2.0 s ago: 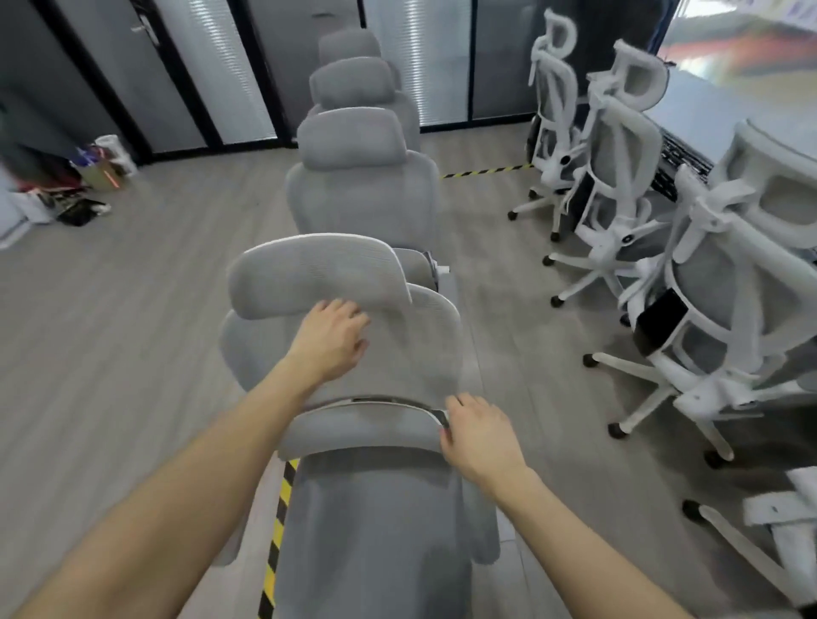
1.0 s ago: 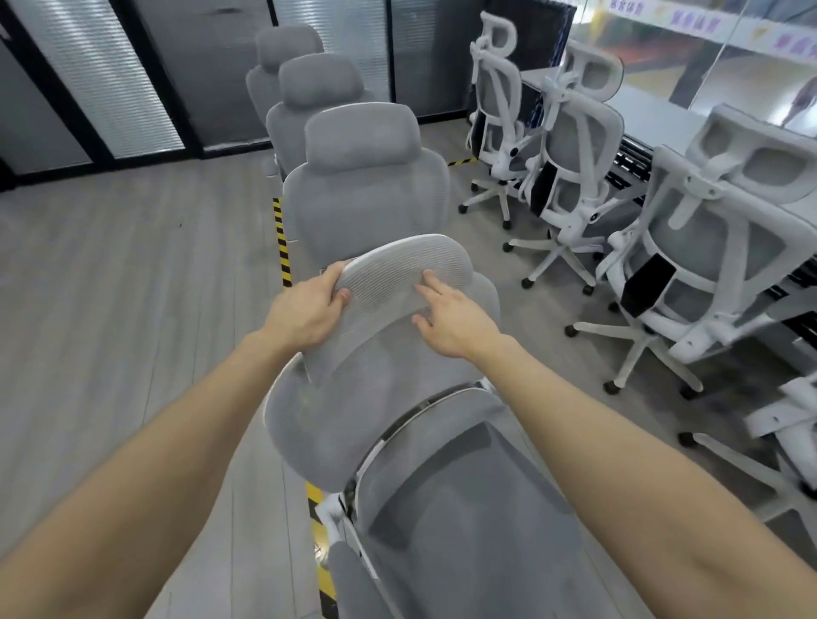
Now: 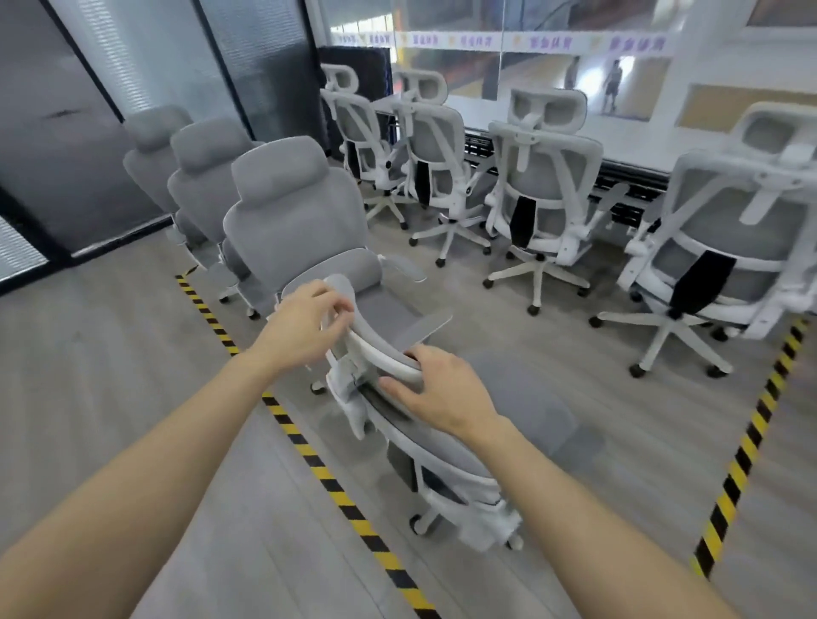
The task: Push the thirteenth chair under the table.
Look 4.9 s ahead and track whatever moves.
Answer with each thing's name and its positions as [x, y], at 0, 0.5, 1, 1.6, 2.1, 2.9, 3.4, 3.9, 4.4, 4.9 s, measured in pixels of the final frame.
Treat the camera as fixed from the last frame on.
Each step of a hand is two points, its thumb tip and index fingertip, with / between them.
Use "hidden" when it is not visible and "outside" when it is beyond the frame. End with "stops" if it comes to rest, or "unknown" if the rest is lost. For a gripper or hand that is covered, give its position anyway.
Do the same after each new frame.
grey mesh office chair with white frame: [428, 415] [396, 445] [444, 444] [576, 364] [615, 353] [618, 385] [616, 385] [617, 387] stops
left hand: [347, 312]/[352, 314] [398, 397]/[388, 363] [470, 403]/[433, 365] [609, 319]/[570, 293] [640, 315]/[611, 276] [648, 350]/[610, 308] [645, 345]/[608, 303] [649, 351]/[611, 307] [653, 354]/[614, 310] [654, 352]/[622, 308]
right hand: [382, 377]/[407, 371] [452, 420]/[528, 403] [486, 488]/[558, 492] [618, 393]/[683, 413] [654, 373]/[712, 393] [656, 419]/[718, 432] [654, 416]/[715, 428] [659, 421]/[721, 433] [663, 422]/[724, 431] [669, 424]/[728, 431]

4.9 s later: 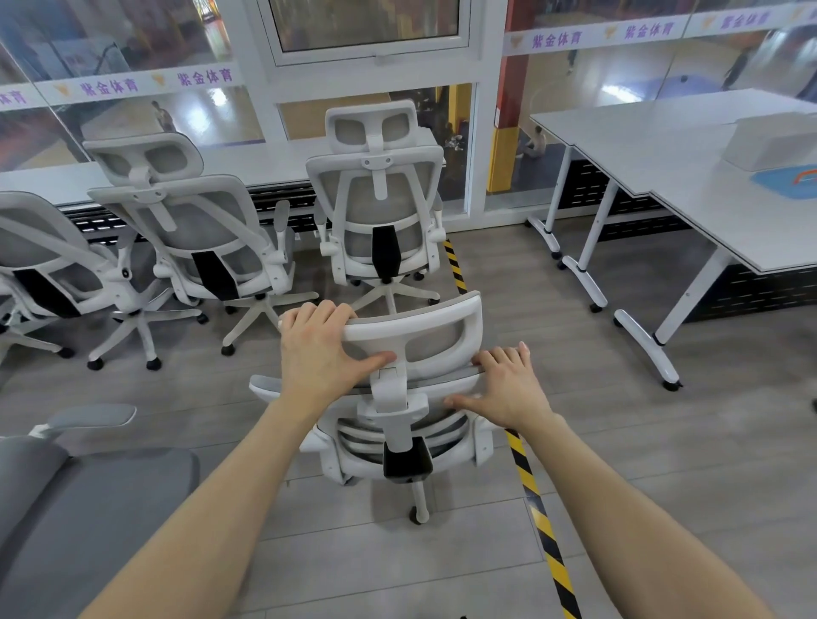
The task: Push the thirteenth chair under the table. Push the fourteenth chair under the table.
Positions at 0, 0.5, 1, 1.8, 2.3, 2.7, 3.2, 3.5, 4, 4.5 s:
grey mesh office chair with white frame: [398, 398] [413, 412] stops
grey mesh office chair with white frame: [64, 510] [64, 510] [64, 510] outside outside outside outside outside outside outside
left hand: [397, 352]/[348, 330] [288, 375]/[275, 339] outside outside outside outside outside outside outside outside
right hand: [444, 394]/[473, 363] [348, 414]/[367, 397] [59, 514]/[83, 485] outside outside outside outside outside outside/[35, 480] [22, 453]/[85, 422]

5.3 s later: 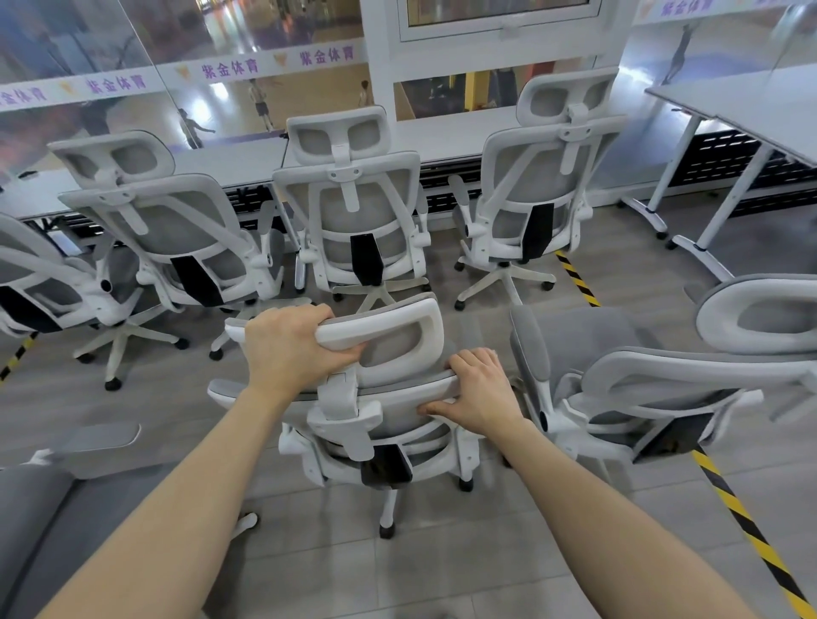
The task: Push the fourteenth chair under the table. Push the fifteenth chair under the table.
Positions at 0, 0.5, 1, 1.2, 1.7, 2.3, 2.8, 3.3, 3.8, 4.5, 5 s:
grey mesh office chair with white frame: [370, 402] [372, 400] [369, 406] [370, 407] [372, 403] [377, 396] [393, 412] stops
grey mesh office chair with white frame: [57, 530] [57, 530] [57, 530] [57, 530] [57, 530] [57, 530] [57, 530] [57, 530] outside outside outside
left hand: [361, 336]/[324, 337] [365, 332]/[327, 331] [359, 344]/[322, 344] [359, 346]/[322, 344] [365, 340]/[328, 338] [346, 357]/[334, 319] [145, 502]/[145, 479] outside outside outside outside
right hand: [418, 409]/[450, 378] [422, 403]/[452, 371] [422, 413]/[453, 381] [422, 414]/[454, 383] [425, 407]/[457, 376] [428, 405]/[443, 382] [221, 490]/[242, 475] outside outside outside outside

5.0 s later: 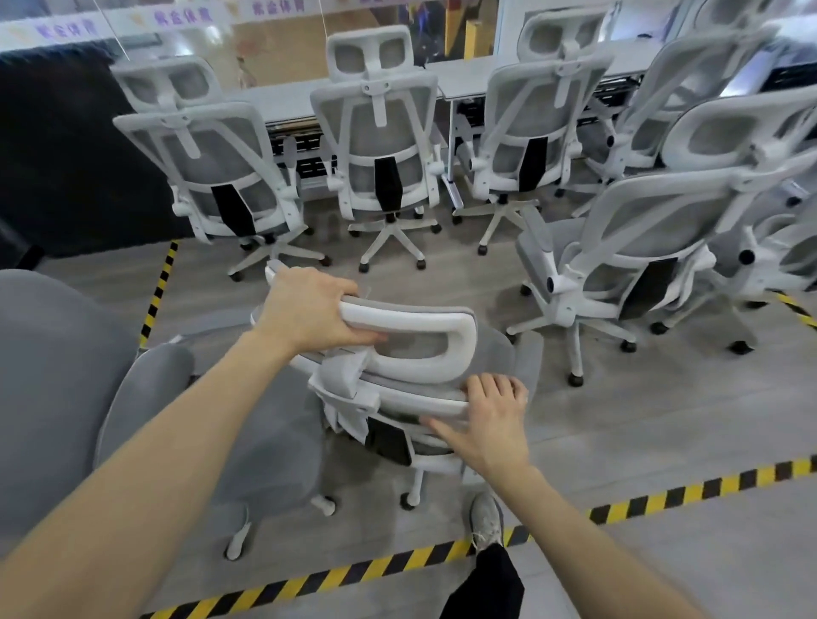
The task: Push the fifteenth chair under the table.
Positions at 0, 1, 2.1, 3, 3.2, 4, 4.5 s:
grey mesh office chair with white frame: [651, 243] [651, 243] [651, 243] [651, 243] [651, 243] [680, 235] [678, 238]
grey mesh office chair with white frame: [396, 389] [428, 220] [470, 216] [469, 208] [468, 204] [438, 253] [432, 260]
left hand: [391, 333]/[350, 312] [436, 177]/[398, 179] [457, 184]/[430, 187] [469, 169]/[451, 150] [525, 187]/[520, 180] [510, 228]/[509, 218] [512, 229]/[510, 219]
right hand: [426, 415]/[468, 403] [457, 240]/[480, 227] [494, 240]/[509, 229] [511, 229]/[508, 218] [556, 213]/[554, 211] [632, 202]/[622, 200] [634, 203]/[624, 200]

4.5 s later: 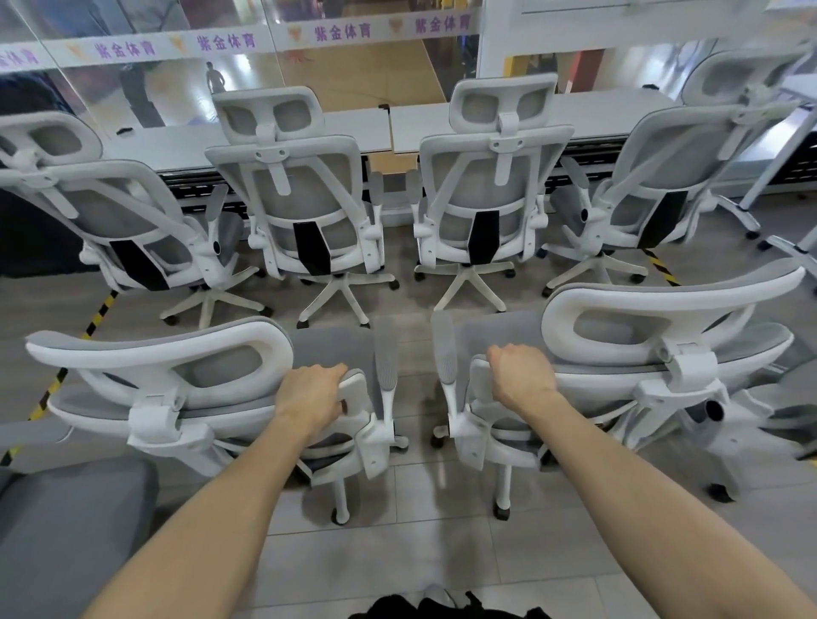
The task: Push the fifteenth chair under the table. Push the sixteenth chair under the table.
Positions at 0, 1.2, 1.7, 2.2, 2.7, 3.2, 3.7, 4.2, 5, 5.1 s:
grey mesh office chair with white frame: [613, 387] [614, 386] [590, 393] stops
grey mesh office chair with white frame: [249, 408] [253, 409] [279, 422] stops
grey mesh office chair with white frame: [64, 530] [64, 530] [64, 530] [64, 530] [64, 530] outside outside outside outside outside
left hand: [334, 394]/[339, 376] [348, 400]/[343, 378] [209, 326]/[195, 325] outside outside outside outside outside outside outside
right hand: [511, 373]/[503, 364] [496, 374]/[498, 365] [282, 342]/[290, 324] [9, 408]/[22, 397] outside outside outside outside outside outside

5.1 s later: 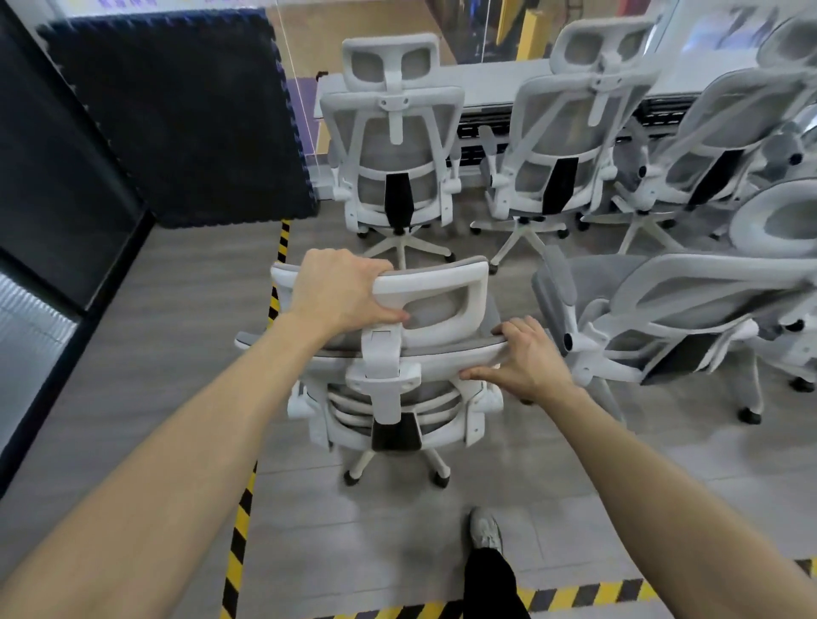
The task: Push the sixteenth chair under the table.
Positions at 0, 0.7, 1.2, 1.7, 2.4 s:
grey mesh office chair with white frame: [393, 364] [404, 332] [396, 338] [402, 337] [406, 339]
left hand: [412, 313]/[382, 284] [475, 236]/[442, 223] [457, 238]/[434, 234] [464, 246]/[437, 241] [474, 247]/[447, 247]
right hand: [460, 373]/[497, 339] [500, 293]/[521, 276] [494, 306]/[517, 287] [504, 308]/[522, 289] [510, 314]/[530, 291]

